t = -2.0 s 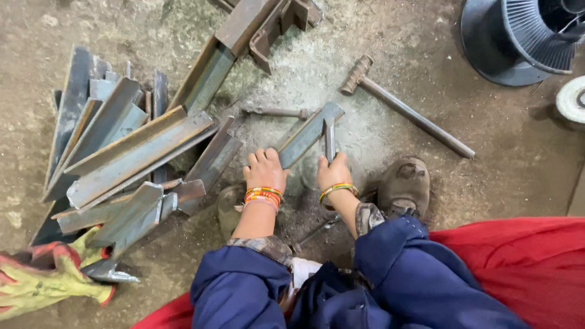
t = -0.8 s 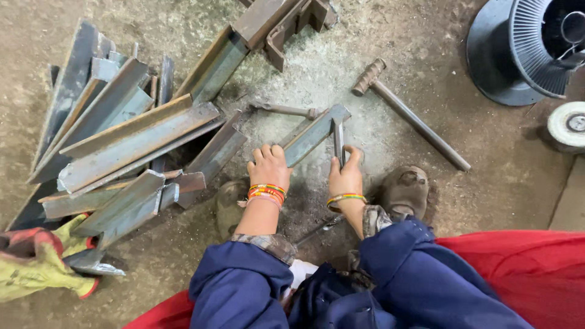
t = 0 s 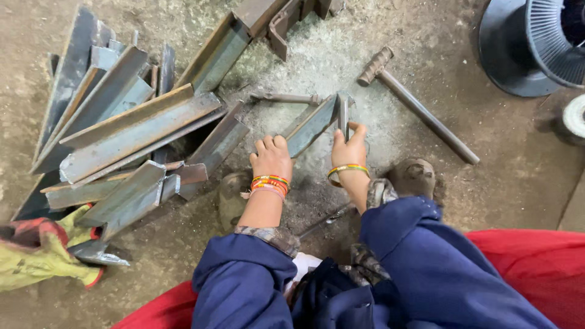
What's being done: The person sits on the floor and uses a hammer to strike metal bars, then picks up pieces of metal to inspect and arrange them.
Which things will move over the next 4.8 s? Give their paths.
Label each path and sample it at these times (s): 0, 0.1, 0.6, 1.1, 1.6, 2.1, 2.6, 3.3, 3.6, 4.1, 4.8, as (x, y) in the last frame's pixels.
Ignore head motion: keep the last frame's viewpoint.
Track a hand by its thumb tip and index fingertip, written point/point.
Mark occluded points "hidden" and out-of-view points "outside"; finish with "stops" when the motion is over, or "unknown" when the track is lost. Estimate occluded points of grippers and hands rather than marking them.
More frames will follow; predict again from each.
steel chisel: (344, 120) (340, 120) (334, 130) (346, 110) (341, 123) (340, 121) (342, 123) (344, 108) (342, 107) (350, 100) (349, 106)
right hand: (336, 133)/(350, 125) (335, 137)/(349, 129) (332, 142)/(344, 133) (342, 125)/(354, 117) (340, 136)/(353, 125) (338, 137)/(349, 127) (341, 134)/(352, 124) (351, 127)/(357, 111) (351, 124)/(354, 108) (351, 123)/(357, 108) (347, 121)/(358, 109)

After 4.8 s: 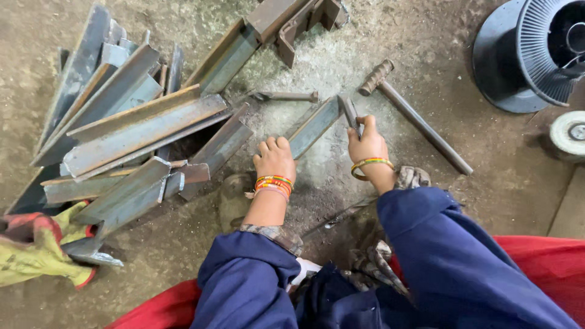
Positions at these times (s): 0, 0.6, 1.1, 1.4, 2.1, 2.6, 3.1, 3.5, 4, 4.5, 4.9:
grey steel angle iron piece: (311, 131) (308, 127) (315, 127) (306, 108) (315, 144) (310, 150) (324, 146) (329, 146) (327, 145) stops
steel chisel: (352, 119) (342, 120) (352, 96) (348, 114) (357, 185) (352, 156) (341, 157) (335, 128) (331, 145) (328, 141) (327, 132)
left hand: (294, 162)/(280, 146) (293, 159)/(279, 143) (290, 151)/(285, 144) (292, 142)/(276, 124) (286, 164)/(287, 163) (302, 183)/(300, 180) (320, 177)/(311, 168) (324, 177)/(315, 167) (332, 185)/(316, 167) stops
right hand: (349, 133)/(360, 122) (343, 135)/(352, 124) (348, 106)/(359, 98) (348, 127)/(358, 116) (350, 182)/(362, 166) (348, 169)/(363, 152) (344, 173)/(351, 154) (335, 138)/(343, 127) (334, 157)/(340, 145) (334, 149)/(341, 138) (331, 145)/(338, 134)

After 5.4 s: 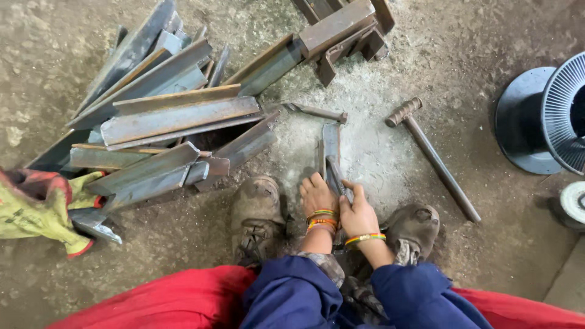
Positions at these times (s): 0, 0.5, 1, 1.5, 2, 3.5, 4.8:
grey steel angle iron piece: (330, 162) (323, 163) (321, 164) (322, 170) (319, 170) (314, 168) (323, 149)
steel chisel: (337, 179) (332, 163) (330, 152) (333, 175) (328, 150) (327, 160) (366, 184)
left hand: (330, 186)/(317, 179) (328, 192)/(319, 186) (324, 189)/(317, 188) (333, 191)/(319, 191) (322, 195)/(316, 191) (323, 192)/(313, 192) (309, 179)/(304, 172)
right hand: (342, 198)/(347, 183) (340, 173)/(344, 161) (338, 169)/(342, 158) (339, 181)/(342, 170) (335, 170)/(340, 161) (332, 171)/(338, 164) (368, 202)/(376, 182)

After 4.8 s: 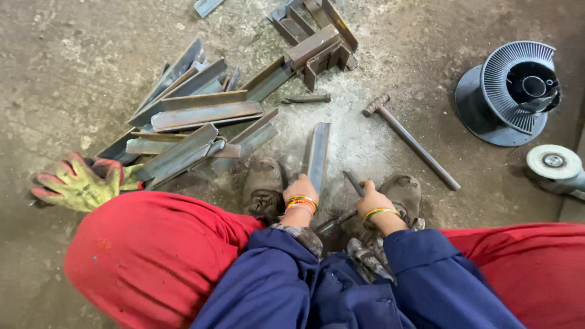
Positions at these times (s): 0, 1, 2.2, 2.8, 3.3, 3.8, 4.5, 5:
grey steel angle iron piece: (315, 161) (267, 178) (258, 174) (272, 186) (279, 191) (282, 186) (289, 194) (287, 196)
steel chisel: (356, 185) (309, 183) (297, 177) (315, 170) (324, 179) (324, 176) (322, 191) (304, 208)
left hand: (307, 185)/(304, 182) (253, 165)/(253, 166) (227, 178)/(225, 178) (254, 201)/(249, 194) (257, 206)/(250, 199) (261, 201)/(254, 195) (266, 205)/(259, 199) (259, 212)/(253, 206)
right hand: (359, 198)/(364, 182) (303, 186)/(309, 176) (291, 178)/(294, 174) (312, 173)/(313, 165) (319, 179)/(321, 175) (318, 178)/(320, 174) (316, 188)/(320, 186) (307, 202)/(311, 198)

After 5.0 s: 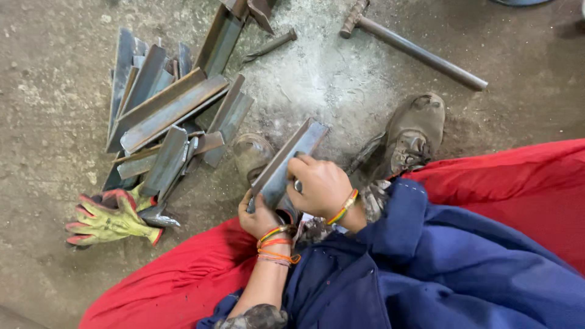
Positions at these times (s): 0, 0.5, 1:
steel chisel: (298, 186) (308, 171) (317, 156)
right hand: (299, 177)/(302, 171) (303, 169)/(305, 158) (309, 157)/(313, 150)

